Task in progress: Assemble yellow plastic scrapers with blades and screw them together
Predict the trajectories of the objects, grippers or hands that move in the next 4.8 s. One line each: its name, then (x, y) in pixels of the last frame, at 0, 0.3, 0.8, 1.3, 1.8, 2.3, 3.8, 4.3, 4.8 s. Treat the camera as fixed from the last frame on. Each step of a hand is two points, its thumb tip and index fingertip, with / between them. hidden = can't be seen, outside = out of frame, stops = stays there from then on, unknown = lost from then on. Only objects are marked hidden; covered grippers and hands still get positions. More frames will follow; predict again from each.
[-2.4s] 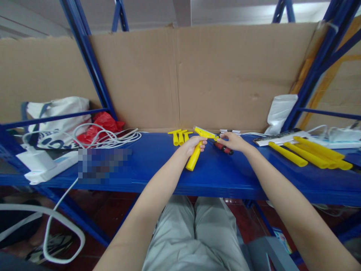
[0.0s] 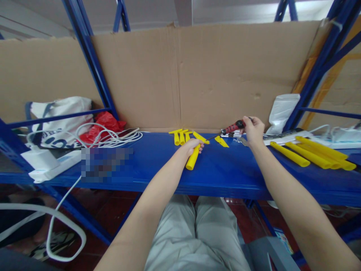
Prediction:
red and black screwdriver: (230, 129) (231, 129) (231, 130) (231, 130) (228, 131) (226, 130) stops
right hand: (244, 115)/(242, 119) (244, 117)/(242, 119) (245, 122)/(244, 122) (244, 123)/(245, 122) (241, 124)/(241, 121) (240, 116)/(240, 119) (239, 116)/(239, 122) stops

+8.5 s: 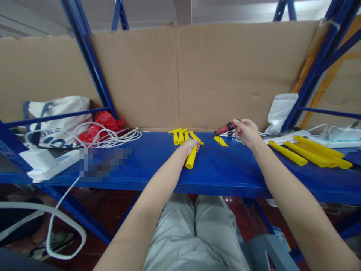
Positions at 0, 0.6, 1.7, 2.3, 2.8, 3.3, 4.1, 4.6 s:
yellow T-shaped plastic scraper: (193, 150) (194, 149) (194, 150) (194, 150) (195, 150) (196, 149) (208, 143) (208, 142)
red and black screwdriver: (222, 130) (225, 129) (217, 143) stops
left hand: (199, 143)/(202, 142) (200, 141)/(201, 140) (200, 142)/(201, 140) (201, 142)/(201, 141) (200, 141)/(201, 140) (204, 141)/(205, 141) (208, 145)/(215, 140) (207, 145)/(213, 138)
right hand: (233, 119)/(240, 123) (235, 121)/(242, 122) (216, 148)/(222, 149) (241, 143)/(235, 140) (236, 142)/(233, 140) (234, 144)/(233, 145) (218, 142)/(218, 142) (218, 141)/(218, 142)

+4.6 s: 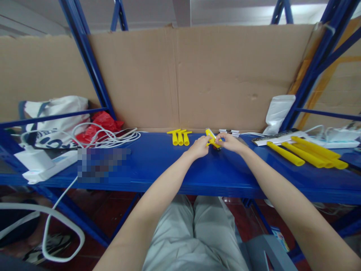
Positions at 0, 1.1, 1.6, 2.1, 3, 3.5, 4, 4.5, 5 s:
yellow T-shaped plastic scraper: (207, 142) (207, 140) (204, 138) (196, 147) (197, 148) (199, 148) (201, 149) stops
left hand: (206, 146)/(212, 139) (203, 146)/(215, 137) (202, 142)/(211, 132) (200, 143)/(201, 130) (202, 144)/(203, 133) (204, 145)/(203, 133) (208, 148)/(208, 134) (210, 149)/(212, 136) (210, 148)/(212, 136)
right hand: (217, 142)/(217, 143) (215, 137)/(218, 141) (218, 134)/(218, 135) (240, 144)/(235, 142) (234, 143)/(232, 145) (234, 144)/(231, 145) (219, 137)/(220, 137) (214, 137)/(216, 136) (214, 137)/(217, 137)

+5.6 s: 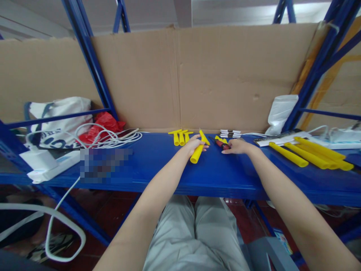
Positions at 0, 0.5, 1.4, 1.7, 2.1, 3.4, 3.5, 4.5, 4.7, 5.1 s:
red and black screwdriver: (222, 145) (224, 140) (228, 128) stops
left hand: (204, 144)/(203, 135) (203, 143)/(200, 134) (206, 146)/(207, 139) stops

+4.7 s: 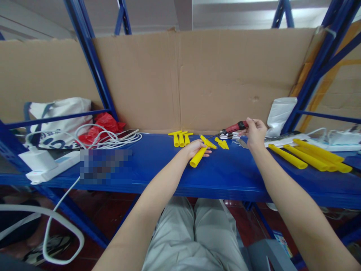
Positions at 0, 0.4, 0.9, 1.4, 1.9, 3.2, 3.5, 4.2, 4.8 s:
red and black screwdriver: (231, 129) (230, 129) (227, 129) (222, 128) (223, 131) (223, 128) stops
left hand: (206, 148)/(209, 141) (206, 147)/(207, 141) (204, 147)/(204, 139) (200, 144)/(199, 137) stops
right hand: (246, 115)/(251, 122) (245, 117)/(249, 122) (242, 119)/(244, 120) (239, 117)/(238, 122) (241, 118)/(241, 125) stops

